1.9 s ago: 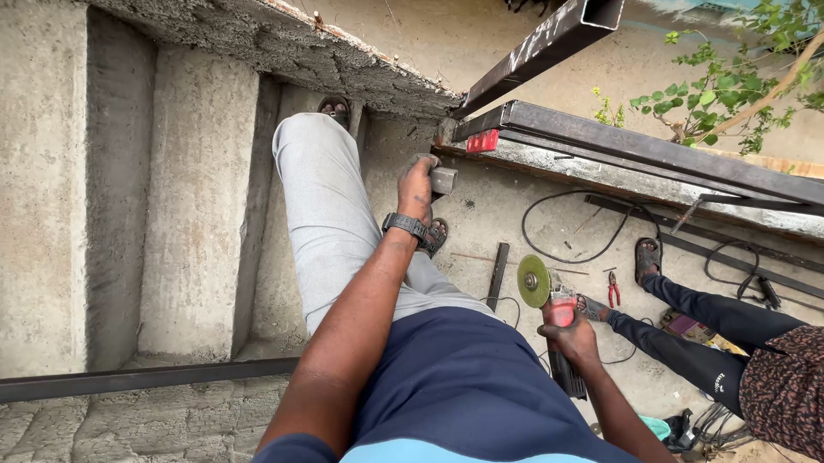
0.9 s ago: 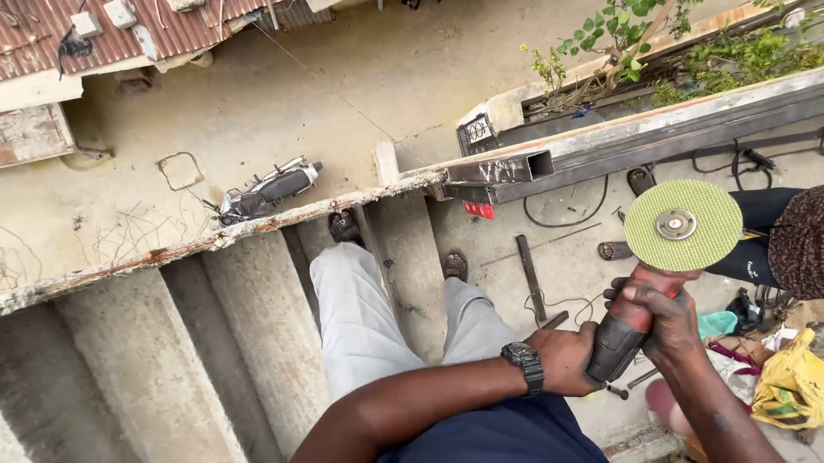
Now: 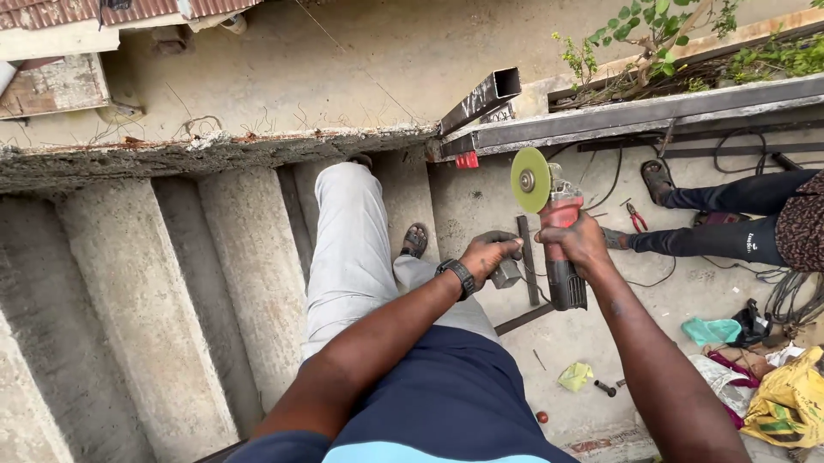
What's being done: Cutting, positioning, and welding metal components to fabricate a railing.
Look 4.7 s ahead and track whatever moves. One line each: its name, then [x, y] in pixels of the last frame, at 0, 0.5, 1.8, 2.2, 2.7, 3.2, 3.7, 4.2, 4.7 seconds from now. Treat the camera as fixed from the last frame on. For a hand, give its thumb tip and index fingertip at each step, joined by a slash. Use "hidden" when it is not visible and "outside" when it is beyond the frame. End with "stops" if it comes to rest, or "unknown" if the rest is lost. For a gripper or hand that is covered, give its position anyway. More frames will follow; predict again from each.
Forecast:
red angle grinder with green disc: [558, 225] [546, 195] [545, 183] [546, 183] [546, 181] [548, 178] stops
short square metal tube piece: [506, 273] [516, 235] [526, 225] [528, 225] [529, 223] [530, 221] stops
left hand: [522, 238]/[521, 241] [536, 191]/[534, 203] [539, 177]/[536, 196] [539, 176]/[535, 198] [539, 175]/[536, 195] [540, 173]/[535, 196] stops
right hand: [543, 235]/[549, 220] [531, 207]/[536, 195] [532, 197]/[541, 184] [533, 196]/[542, 185] stops

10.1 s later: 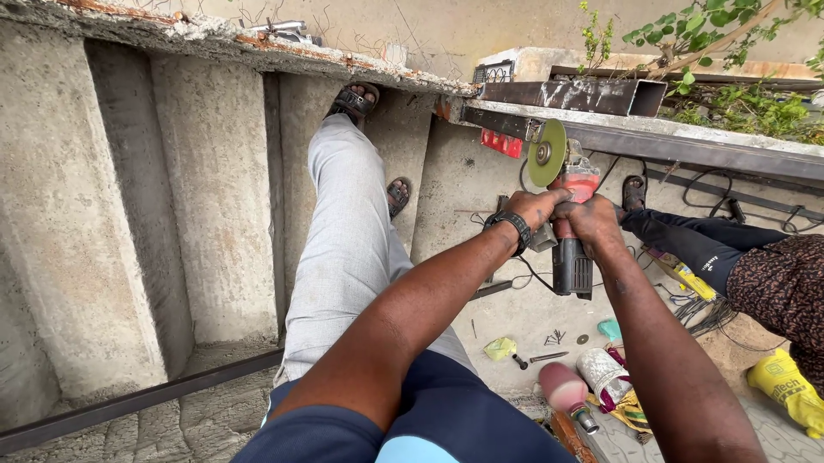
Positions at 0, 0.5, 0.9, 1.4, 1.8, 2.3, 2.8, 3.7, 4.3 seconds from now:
red angle grinder with green disc: [573, 201] [581, 194] [582, 189] [584, 185] [586, 183] [591, 174] [587, 171] [588, 171] [585, 181]
short square metal tube piece: [543, 239] [549, 230] [551, 227] [550, 223] [554, 222] [560, 214] [556, 210] [556, 208] [555, 216]
left hand: [569, 194]/[552, 208] [580, 181]/[557, 198] [581, 180]/[560, 183] [582, 175]/[563, 184] [584, 176]/[565, 183] [590, 164]/[570, 177] [585, 159]/[567, 168] [585, 157]/[573, 167] [587, 168]/[568, 181]
right hand: [556, 216]/[562, 213] [564, 204]/[573, 205] [565, 201]/[574, 201] [567, 201]/[578, 200] [566, 201]/[576, 199] [570, 190]/[581, 188] [568, 185]/[576, 182] [564, 186]/[572, 183] [564, 196]/[570, 195]

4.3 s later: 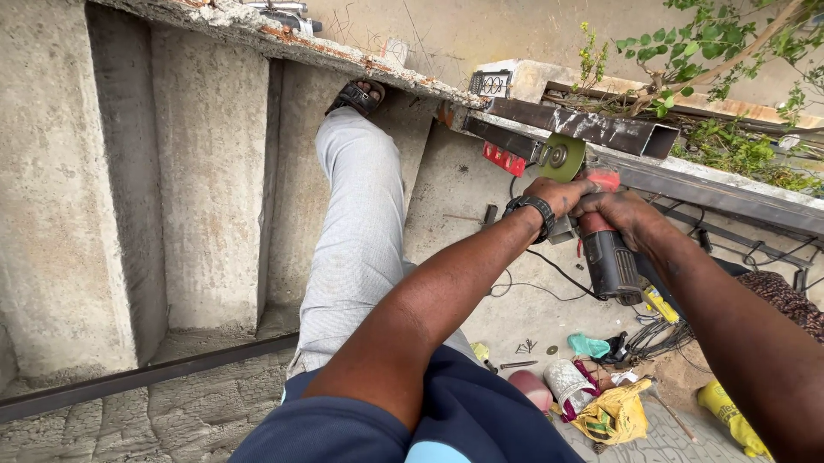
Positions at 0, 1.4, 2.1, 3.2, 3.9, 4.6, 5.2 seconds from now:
red angle grinder with green disc: [595, 201] [511, 253] [509, 225] stops
short square metal tube piece: [561, 231] [470, 291] [470, 267] [465, 263] stops
left hand: [599, 188]/[575, 198] [520, 269]/[499, 271] [515, 236]/[501, 235] [513, 238]/[497, 237] [511, 240]/[498, 237] [505, 237]/[498, 233] [505, 234]/[498, 229]
right hand: [575, 214]/[579, 212] [501, 267]/[526, 256] [498, 233]/[515, 226] [494, 236]/[515, 234] [493, 235]/[516, 231] [488, 234]/[515, 230] [487, 232]/[518, 226]

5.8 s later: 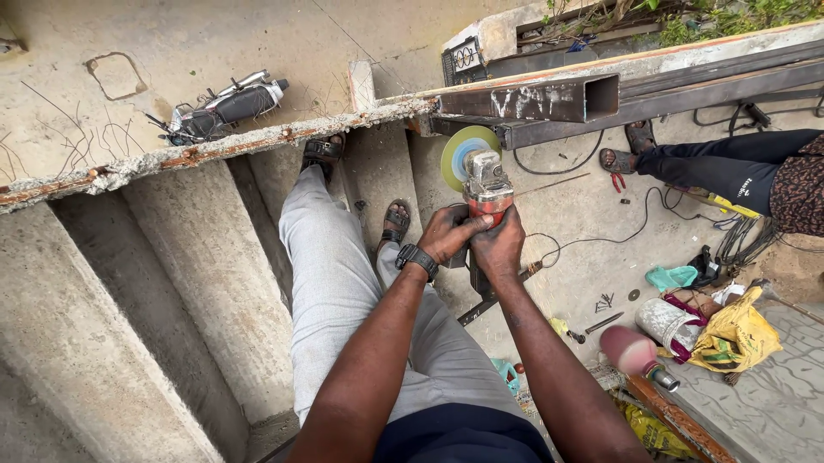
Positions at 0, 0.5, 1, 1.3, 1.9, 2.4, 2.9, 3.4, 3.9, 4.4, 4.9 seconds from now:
red angle grinder with green disc: [487, 203] [486, 198] [487, 197] [485, 196] [485, 192] [489, 195] [479, 195] [475, 188] [472, 190] [467, 187] [479, 161]
left hand: [489, 219]/[482, 214] [489, 217]/[480, 212] [490, 214]/[484, 213] [491, 214]/[483, 213] [491, 210]/[485, 209] [491, 213]/[481, 214] [481, 204]/[465, 206] [477, 200]/[459, 200] [477, 202]/[460, 203] [482, 197]/[459, 205] [484, 176]/[466, 175]
right hand: [472, 219]/[494, 201] [474, 217]/[495, 201] [476, 214]/[495, 200] [476, 215]/[497, 199] [476, 213]/[496, 196] [477, 219]/[492, 201] [460, 209]/[477, 196] [460, 210]/[472, 194] [459, 207]/[478, 188] [457, 204]/[475, 183] [461, 183]/[479, 166]

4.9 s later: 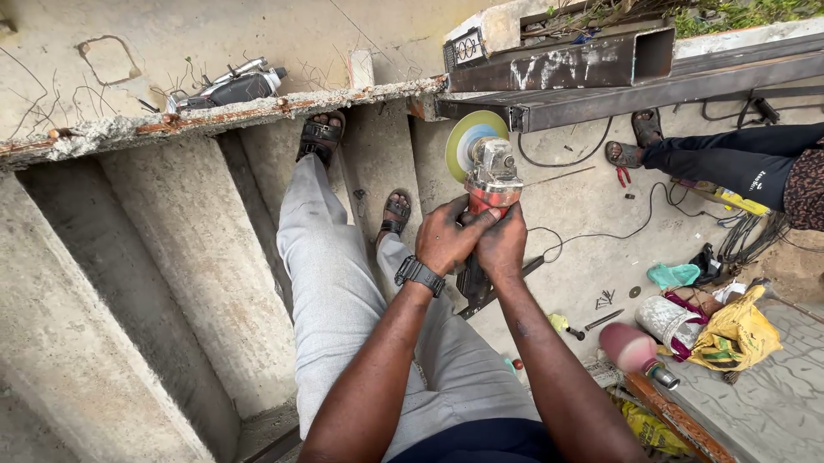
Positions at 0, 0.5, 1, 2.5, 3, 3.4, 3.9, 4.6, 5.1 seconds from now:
red angle grinder with green disc: [491, 195] [489, 192] [493, 195] [491, 198] [489, 200] [489, 201] [488, 253] [605, 352] [606, 347]
left hand: [498, 215]/[477, 209] [494, 212]/[475, 208] [496, 211]/[475, 196] [494, 212]/[479, 200] [492, 214]/[476, 201] [492, 213]/[477, 199] [490, 291]/[465, 267] [550, 447]/[596, 440] [563, 444]/[588, 436]
right hand: [472, 217]/[489, 198] [466, 214]/[490, 200] [473, 213]/[493, 196] [467, 215]/[496, 201] [474, 215]/[496, 199] [472, 216]/[496, 203] [469, 272]/[486, 248] [587, 339]/[571, 330] [591, 340]/[585, 322]

